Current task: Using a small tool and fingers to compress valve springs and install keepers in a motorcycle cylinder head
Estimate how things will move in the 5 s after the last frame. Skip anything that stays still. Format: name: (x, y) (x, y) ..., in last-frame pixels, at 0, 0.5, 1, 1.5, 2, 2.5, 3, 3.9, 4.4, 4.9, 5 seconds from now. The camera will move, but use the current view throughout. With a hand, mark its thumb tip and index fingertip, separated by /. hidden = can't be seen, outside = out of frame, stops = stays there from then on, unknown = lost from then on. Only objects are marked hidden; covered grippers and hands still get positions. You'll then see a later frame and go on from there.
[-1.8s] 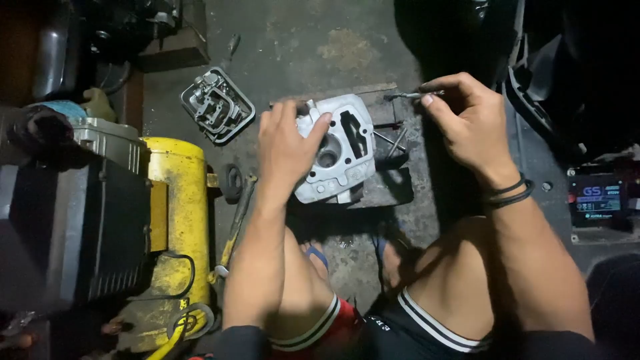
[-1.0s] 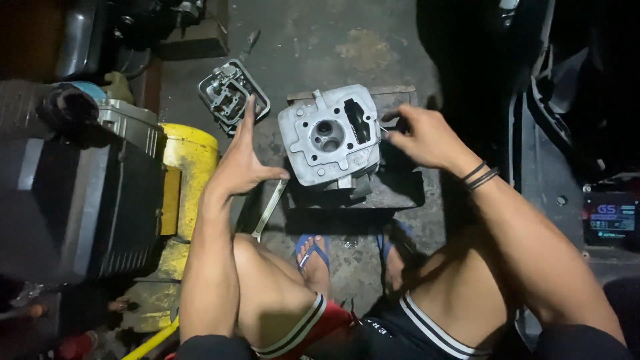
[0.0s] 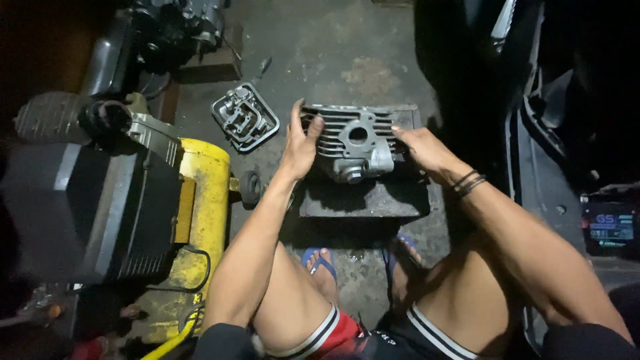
finned aluminium cylinder head: (352, 141) (354, 162) (355, 169) (354, 168) (347, 158) stops
small thin metal tool: hidden hidden hidden (402, 148) (429, 125) (413, 129) (363, 153) (355, 150) (353, 152) (355, 149) (357, 147)
left hand: (323, 117)/(303, 99) (318, 133)/(306, 127) (338, 150)/(316, 118) (336, 144)/(334, 125) (326, 132)/(324, 117) (332, 138)/(328, 118) (336, 138)/(331, 122) stops
right hand: (394, 132)/(395, 156) (404, 150)/(397, 162) (401, 154)/(396, 159) (408, 156)/(404, 145) (438, 113)/(431, 91) (427, 128)/(429, 111) (371, 152)/(369, 145) (358, 151)/(357, 142) (358, 149)/(357, 144) (358, 149)/(360, 142) (362, 146)/(361, 140)

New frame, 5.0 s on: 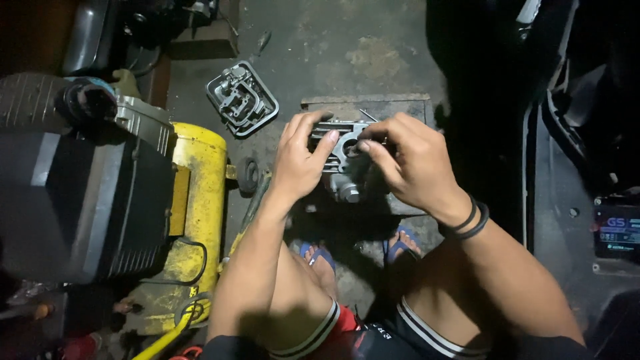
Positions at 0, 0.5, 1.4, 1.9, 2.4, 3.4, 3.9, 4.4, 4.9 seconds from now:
right hand: (365, 144)/(364, 137) (369, 130)/(365, 125) (362, 133)/(359, 125) (365, 130)/(362, 124) (372, 148)/(369, 136) (366, 145)/(363, 138) (371, 146)/(362, 135) (373, 142)/(365, 135) (367, 144)/(365, 138)

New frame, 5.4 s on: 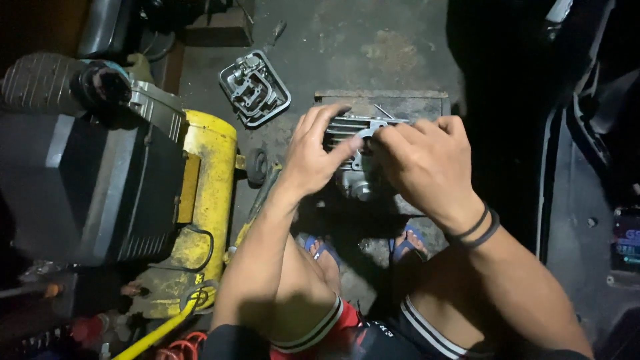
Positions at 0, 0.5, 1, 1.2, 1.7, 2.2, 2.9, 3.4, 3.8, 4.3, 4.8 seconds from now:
left hand: (363, 144)/(350, 108) (363, 196)/(356, 104) (365, 196)/(357, 104) (367, 196)/(359, 104) (368, 196)/(362, 105) (368, 197)/(362, 105) (366, 197)/(361, 104) (367, 197)/(363, 105) (364, 197)/(361, 104) stops
right hand: (381, 145)/(379, 138) (405, 152)/(390, 139) (387, 162)/(379, 149) (385, 153)/(378, 140) (390, 137)/(384, 129) (389, 139)/(387, 133) (387, 141)/(380, 134) stops

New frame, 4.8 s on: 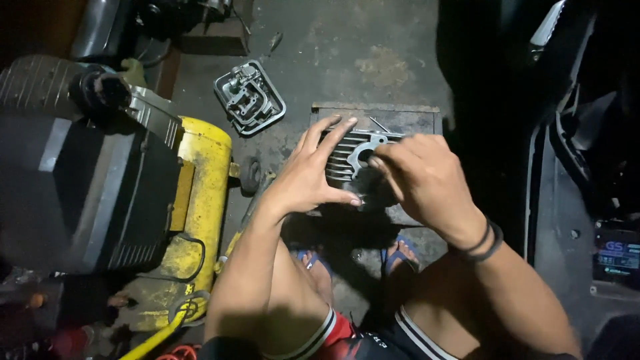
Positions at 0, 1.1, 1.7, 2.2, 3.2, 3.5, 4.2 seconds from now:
right hand: (377, 159)/(375, 151) (374, 158)/(370, 153) (366, 156)/(364, 151) (373, 152)/(371, 150) (377, 149)/(378, 148) (381, 147)/(382, 148) (384, 148)/(384, 153)

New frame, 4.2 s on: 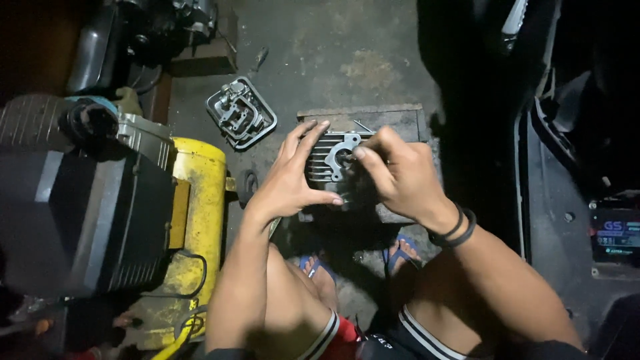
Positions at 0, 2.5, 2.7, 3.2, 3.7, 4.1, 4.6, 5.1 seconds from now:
right hand: (362, 151)/(364, 156) (359, 154)/(359, 151) (362, 150)/(362, 149) (364, 153)/(365, 148) (364, 157)/(362, 144) (360, 162)/(356, 147) (348, 157)/(346, 156) (355, 161)/(352, 163)

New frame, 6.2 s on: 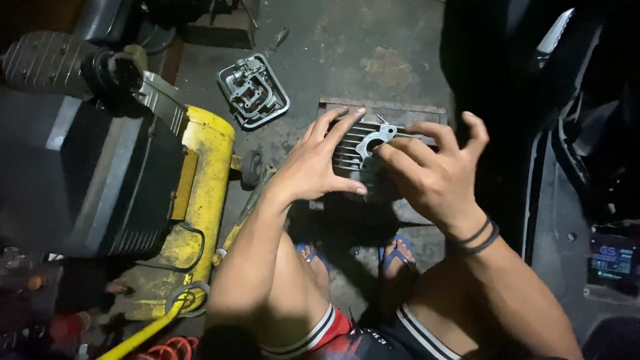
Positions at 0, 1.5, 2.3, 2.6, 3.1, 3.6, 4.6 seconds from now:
small thin metal tool: hidden (398, 149) (419, 154) (419, 152) hidden hidden hidden
left hand: (361, 194)/(361, 112) (362, 198)/(361, 115) (360, 197)/(362, 116) (356, 195)/(361, 115) (357, 196)/(360, 116) (356, 184)/(356, 118) (361, 161)/(357, 122)
right hand: (387, 148)/(383, 151) (404, 156)/(401, 141) (381, 154)/(372, 151) (382, 155)/(374, 152) (385, 159)/(368, 154) (380, 158)/(369, 157) (381, 139)/(378, 133)

